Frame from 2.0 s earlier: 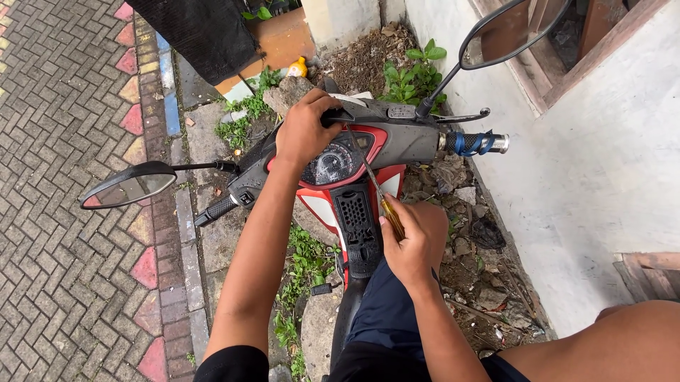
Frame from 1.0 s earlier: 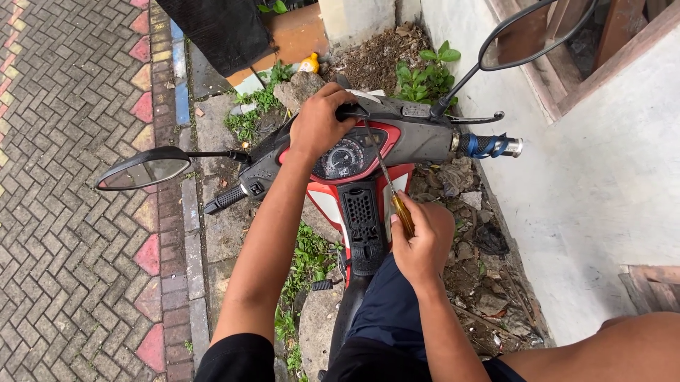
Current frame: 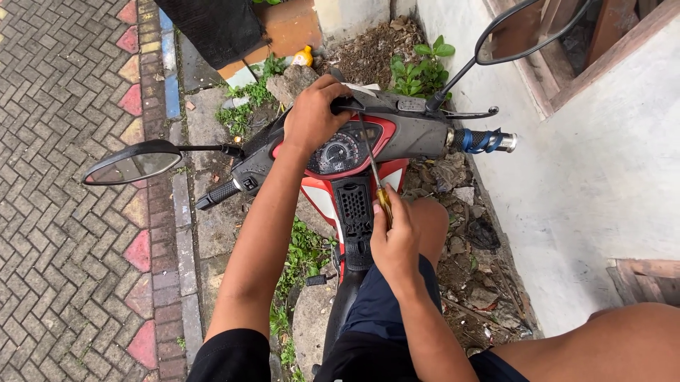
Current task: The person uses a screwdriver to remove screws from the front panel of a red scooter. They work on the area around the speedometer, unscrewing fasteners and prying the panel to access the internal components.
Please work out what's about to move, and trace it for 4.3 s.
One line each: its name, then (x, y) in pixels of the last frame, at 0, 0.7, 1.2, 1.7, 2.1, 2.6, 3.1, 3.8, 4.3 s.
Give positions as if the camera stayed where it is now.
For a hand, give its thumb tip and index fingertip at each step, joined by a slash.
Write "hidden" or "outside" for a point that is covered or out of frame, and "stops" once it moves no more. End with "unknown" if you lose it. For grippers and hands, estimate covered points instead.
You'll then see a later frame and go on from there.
right hand: (380, 207)/(387, 185) (375, 193)/(367, 195) (365, 199)/(379, 192) (369, 194)/(372, 192) (378, 195)/(368, 195) (377, 193)/(369, 196) (375, 192)/(372, 197) (375, 195)/(369, 194) (373, 194)/(365, 193)

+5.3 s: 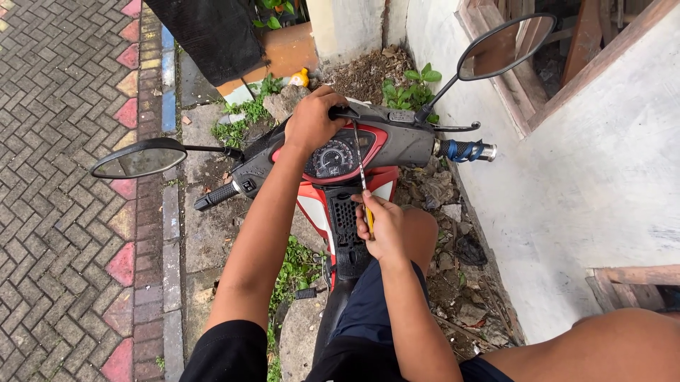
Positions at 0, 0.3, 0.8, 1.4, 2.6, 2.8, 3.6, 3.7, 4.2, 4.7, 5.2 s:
yellow-handled screwdriver: (363, 184) (365, 181) (365, 181) (376, 211) (366, 204) stops
left hand: (345, 121)/(346, 106) (345, 120)/(346, 105) (345, 121)/(346, 106) (343, 120)/(349, 103) (297, 144)/(295, 139) stops
right hand: (367, 193)/(353, 197) (374, 189)/(358, 193) (373, 188)/(352, 193) (381, 217)/(362, 222) (367, 217)/(353, 220) (368, 216)/(355, 219) (365, 218)/(354, 221) (367, 219)/(355, 221) stops

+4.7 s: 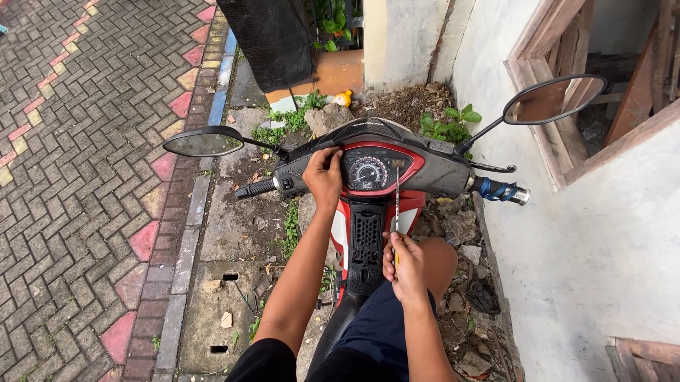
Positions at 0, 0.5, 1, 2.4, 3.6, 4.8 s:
yellow-handled screwdriver: (397, 223) (398, 223) (399, 223) (408, 222) (364, 213) (358, 202)
left hand: (339, 151)/(338, 148) (339, 152)/(339, 148) (340, 152)/(340, 148) (334, 146)/(309, 120) (340, 149)/(338, 119) (336, 148)/(336, 120)
right hand: (393, 234)/(382, 234) (393, 234)/(383, 233) (393, 235)/(383, 233) (400, 234)/(391, 232) (361, 233)/(359, 224) (359, 220)/(357, 210)

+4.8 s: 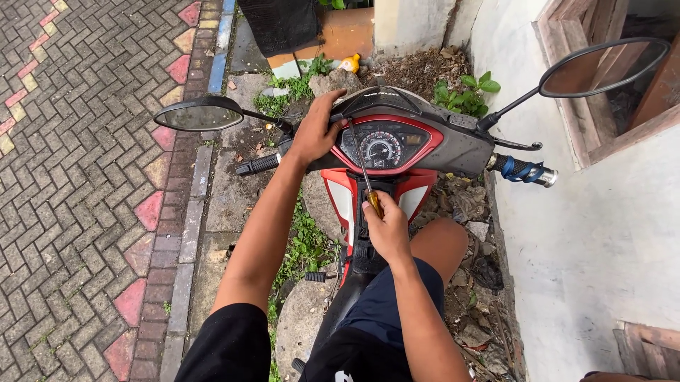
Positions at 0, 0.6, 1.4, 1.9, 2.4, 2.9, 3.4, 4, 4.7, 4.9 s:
right hand: (368, 203)/(366, 192) (366, 204)/(366, 193) (370, 199)/(355, 198) (362, 197)/(350, 199) (362, 196)/(356, 201) (366, 193)/(356, 202) (351, 198)/(353, 203) (363, 194)/(354, 202) (354, 199)/(357, 203) (364, 196)/(353, 204)

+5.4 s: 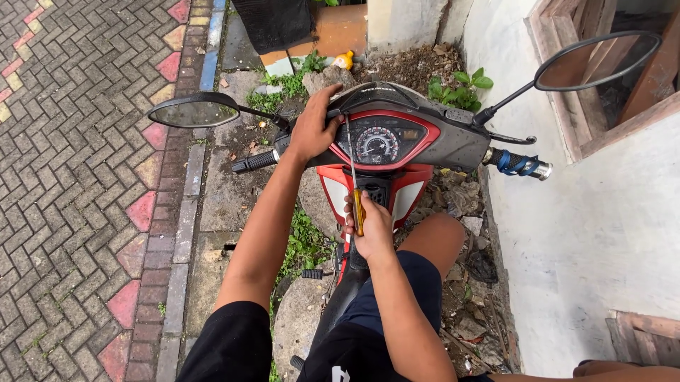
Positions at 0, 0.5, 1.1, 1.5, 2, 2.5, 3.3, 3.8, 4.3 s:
right hand: (363, 191)/(348, 200) (362, 188)/(344, 195) (351, 192)/(352, 199) (352, 192)/(349, 200) (354, 192)/(348, 198) (361, 190)/(346, 194) (358, 189)/(359, 189) stops

